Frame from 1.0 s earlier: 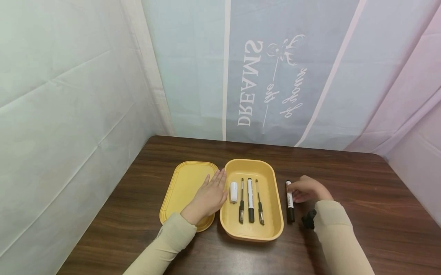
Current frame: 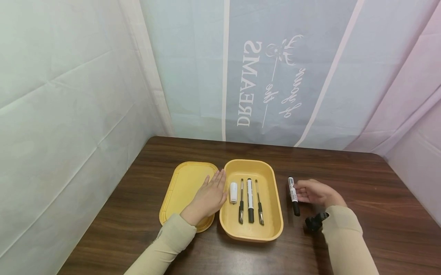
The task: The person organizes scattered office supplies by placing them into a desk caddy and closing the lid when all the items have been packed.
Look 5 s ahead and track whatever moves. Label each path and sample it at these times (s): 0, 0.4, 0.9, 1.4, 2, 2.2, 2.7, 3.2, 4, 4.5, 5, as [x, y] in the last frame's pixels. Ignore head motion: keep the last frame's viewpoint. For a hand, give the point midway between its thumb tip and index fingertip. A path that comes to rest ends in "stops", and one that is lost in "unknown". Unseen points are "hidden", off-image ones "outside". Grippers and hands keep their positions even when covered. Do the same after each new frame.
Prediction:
white marker with black cap: [294, 196] [295, 189] [297, 184] [296, 183] [286, 178] [277, 181] [262, 184] [259, 195] [255, 202] [254, 202] [260, 197]
right hand: [300, 189] [299, 184] [300, 179] [297, 175] [286, 171] [279, 173] [264, 176] [263, 181] [258, 189] [253, 184] [221, 198]

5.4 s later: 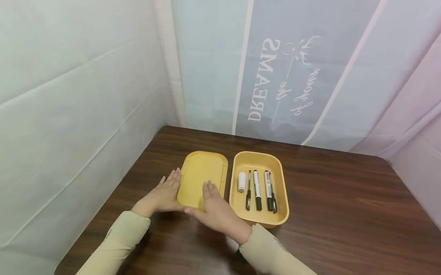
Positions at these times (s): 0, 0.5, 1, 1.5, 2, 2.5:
yellow plastic lid: [203, 181] [200, 182] [194, 183] [195, 182] [192, 177] [191, 166]
right hand: [199, 197] [206, 205] [207, 206] [208, 206] [206, 201] [206, 189]

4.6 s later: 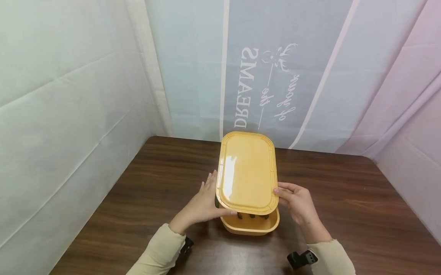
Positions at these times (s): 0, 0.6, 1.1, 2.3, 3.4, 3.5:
yellow plastic lid: [247, 172] [250, 176] [253, 179] [264, 178] [259, 175] [259, 176]
left hand: [230, 189] [227, 191] [229, 197] [263, 161] [272, 147] [271, 147]
right hand: [280, 188] [282, 188] [287, 189] [291, 177] [278, 175] [277, 175]

